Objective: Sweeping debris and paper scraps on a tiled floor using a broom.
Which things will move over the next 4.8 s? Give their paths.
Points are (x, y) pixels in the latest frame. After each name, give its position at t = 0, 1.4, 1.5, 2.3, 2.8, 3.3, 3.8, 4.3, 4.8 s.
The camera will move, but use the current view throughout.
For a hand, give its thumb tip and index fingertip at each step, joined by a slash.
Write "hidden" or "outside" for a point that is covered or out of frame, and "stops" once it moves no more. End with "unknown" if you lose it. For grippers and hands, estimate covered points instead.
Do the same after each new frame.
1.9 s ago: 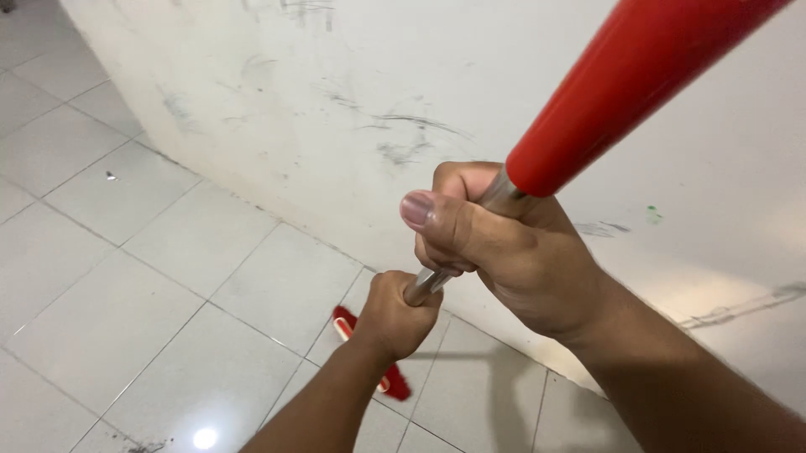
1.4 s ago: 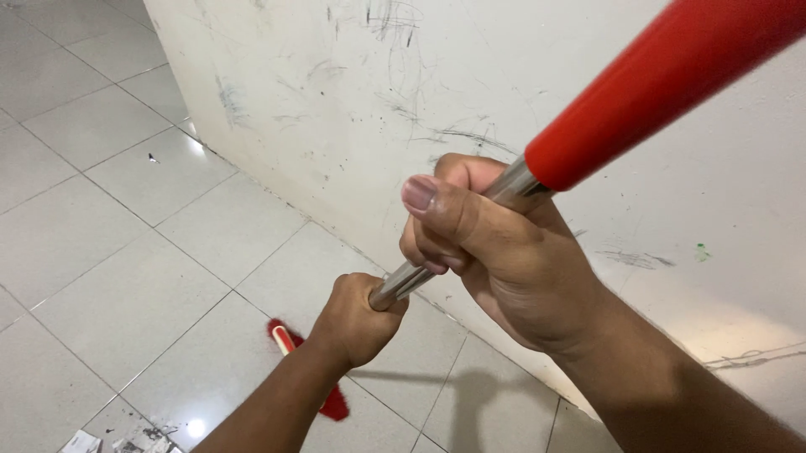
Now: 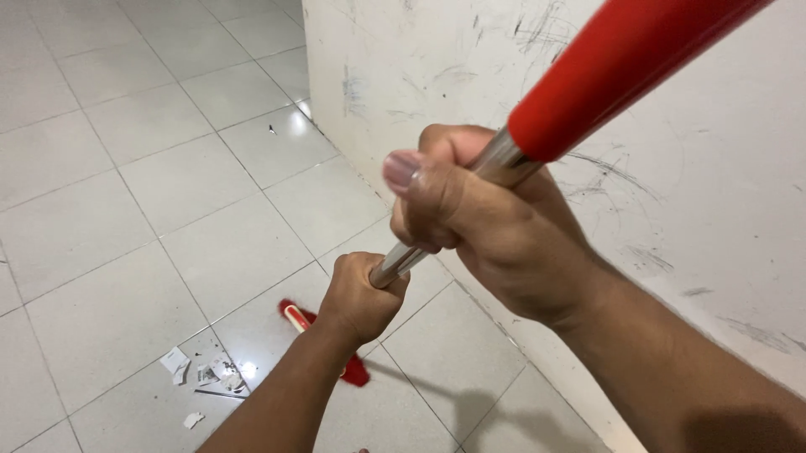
red broom with metal pole: (388, 271) (541, 144) (545, 130) (460, 146) (333, 187) (245, 214) (269, 148) (348, 62) (356, 74)
left hand: (398, 277)/(386, 301) (526, 163)/(520, 184) (527, 153)/(522, 175) (457, 161)/(459, 173) (359, 208)/(354, 226) (295, 220)/(288, 252) (314, 159)/(307, 192) (359, 98)/(361, 111) (358, 101)/(355, 111)
right hand: (400, 167)/(457, 219) (567, 30)/(609, 80) (574, 22)/(613, 69) (456, 66)/(495, 93) (276, 89)/(319, 126) (130, 4)/(201, 68) outside/(236, 15) outside (341, 6)/(374, 14)

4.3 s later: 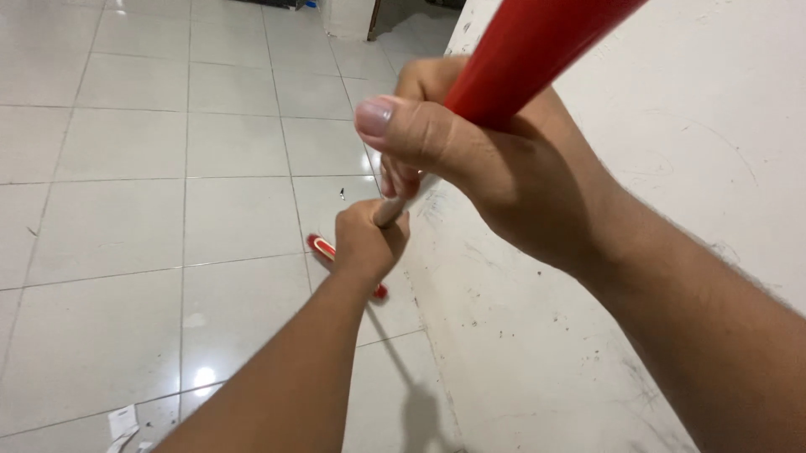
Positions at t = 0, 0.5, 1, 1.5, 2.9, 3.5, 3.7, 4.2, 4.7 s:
red broom with metal pole: (387, 214) (401, 207) (373, 200) (264, 329) outside outside outside outside outside
left hand: (400, 219)/(397, 233) (403, 209)/(396, 217) (371, 229)/(360, 249) (297, 321)/(286, 346) outside (62, 438)/(102, 399) (37, 367)/(83, 332) (64, 345)/(63, 311) (48, 421)/(42, 411)
right hand: (356, 135)/(414, 177) (386, 186)/(429, 202) (326, 165)/(370, 191) outside unknown

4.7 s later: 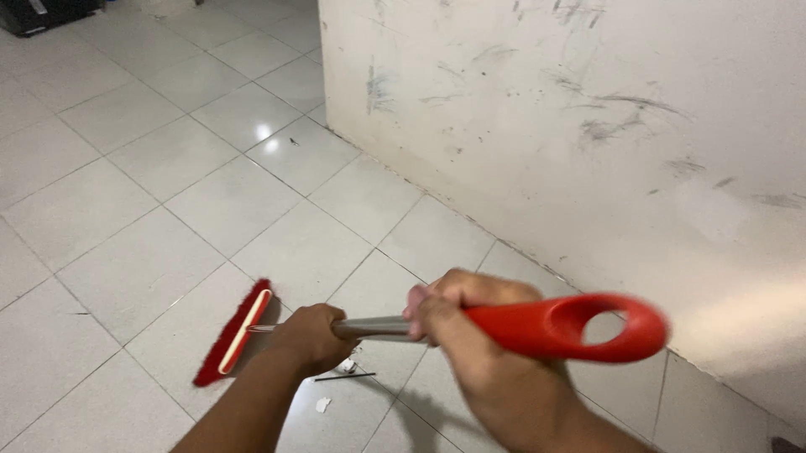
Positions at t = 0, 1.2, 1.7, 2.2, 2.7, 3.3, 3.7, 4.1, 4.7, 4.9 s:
red broom with metal pole: (349, 328) (431, 344) (484, 405) outside outside outside outside outside outside outside
pile of paper scraps and debris: (344, 370) (344, 370) (390, 417) outside outside outside stops
left hand: (358, 341)/(343, 346) (402, 342)/(400, 329) (447, 390)/(438, 391) outside outside (429, 435)/(411, 443) (274, 425)/(262, 426) outside outside outside
right hand: (427, 304)/(426, 346) (522, 374)/(527, 400) (618, 447)/outside outside unknown

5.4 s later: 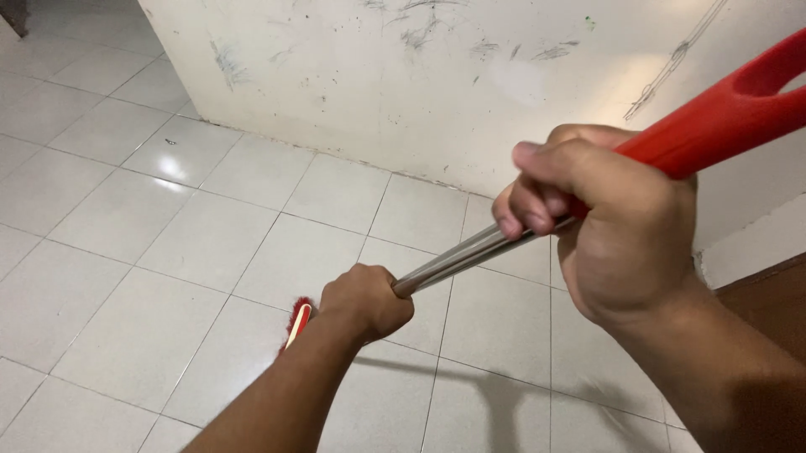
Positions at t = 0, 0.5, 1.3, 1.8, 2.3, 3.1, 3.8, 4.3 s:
red broom with metal pole: (408, 286) (300, 243) (253, 237) (340, 257) (456, 259) (430, 256) (480, 267) (485, 279)
pile of paper scraps and debris: (337, 322) (337, 322) (337, 322) (337, 322) (369, 341) (426, 324) (426, 324) (440, 339)
left hand: (396, 300)/(391, 311) (302, 261)/(298, 267) (282, 261)/(265, 267) (361, 282)/(343, 295) (443, 280)/(432, 297) (429, 261)/(413, 275) (468, 282)/(457, 289) (493, 297)/(469, 299)
right hand: (536, 150)/(581, 204) (399, 164)/(398, 193) (266, 205)/(273, 224) (395, 184)/(405, 221) (631, 123)/(610, 166) (481, 237)/(503, 266) (549, 226)/(570, 252) (551, 238)/(577, 266)

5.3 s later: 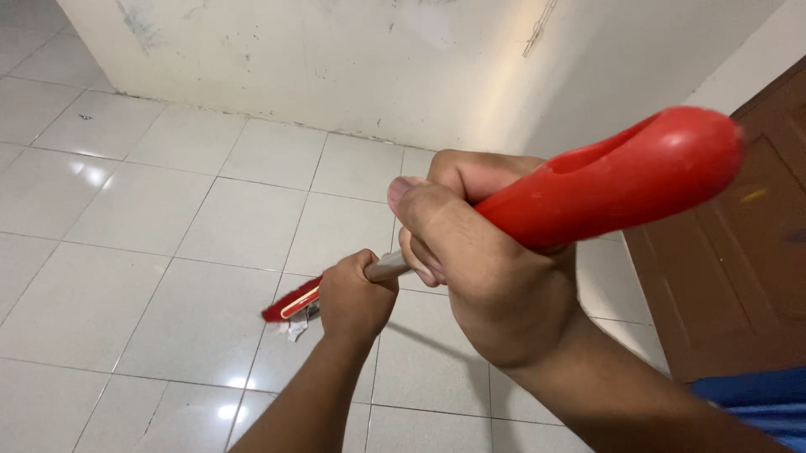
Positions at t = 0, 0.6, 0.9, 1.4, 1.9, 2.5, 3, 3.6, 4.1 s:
red broom with metal pole: (380, 269) (412, 269) (358, 282) (132, 393) outside (64, 451) (196, 392) (338, 342) (231, 365)
pile of paper scraps and debris: (297, 325) (297, 351) (297, 351) (297, 351) (297, 351) (297, 351) (297, 351) (284, 368) (323, 346)
left hand: (384, 267)/(378, 283) (408, 250)/(394, 279) (352, 256)/(344, 287) (156, 349)/(160, 380) (16, 443)/outside (135, 420)/(141, 439) (250, 371)/(247, 394) (360, 328)/(355, 354) (267, 340)/(267, 360)
right hand: (410, 191)/(461, 257) (523, 211)/(573, 270) (475, 244)/(500, 293) (157, 369)/(190, 384) outside outside (169, 342)/(241, 360) (436, 233)/(497, 277) (314, 261)/(364, 293)

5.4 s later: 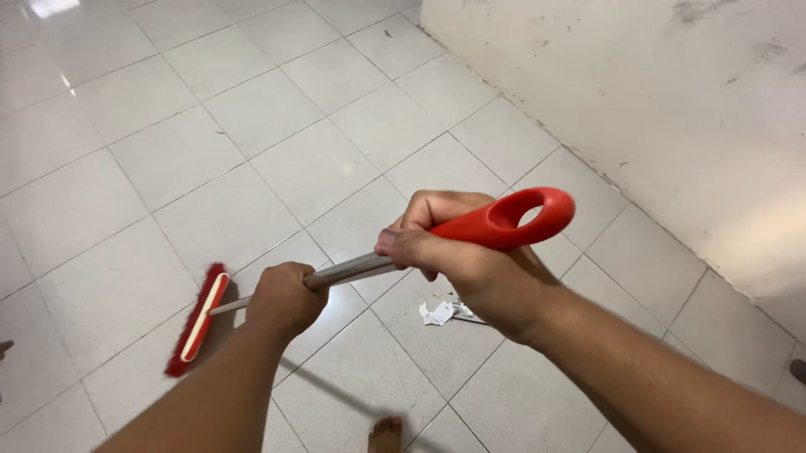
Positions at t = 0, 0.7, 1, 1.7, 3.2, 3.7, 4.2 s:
red broom with metal pole: (320, 279) (550, 283) (689, 309) (744, 334) (509, 192) (653, 233) outside
left hand: (324, 281)/(321, 302) (503, 290)/(495, 305) (608, 307)/(595, 325) (648, 329)/(630, 333) (475, 217)/(466, 220) (600, 266)/(569, 274) (700, 337)/(674, 340)
right hand: (383, 242)/(409, 261) (764, 234)/(796, 278) outside outside (619, 187)/(656, 197) outside outside

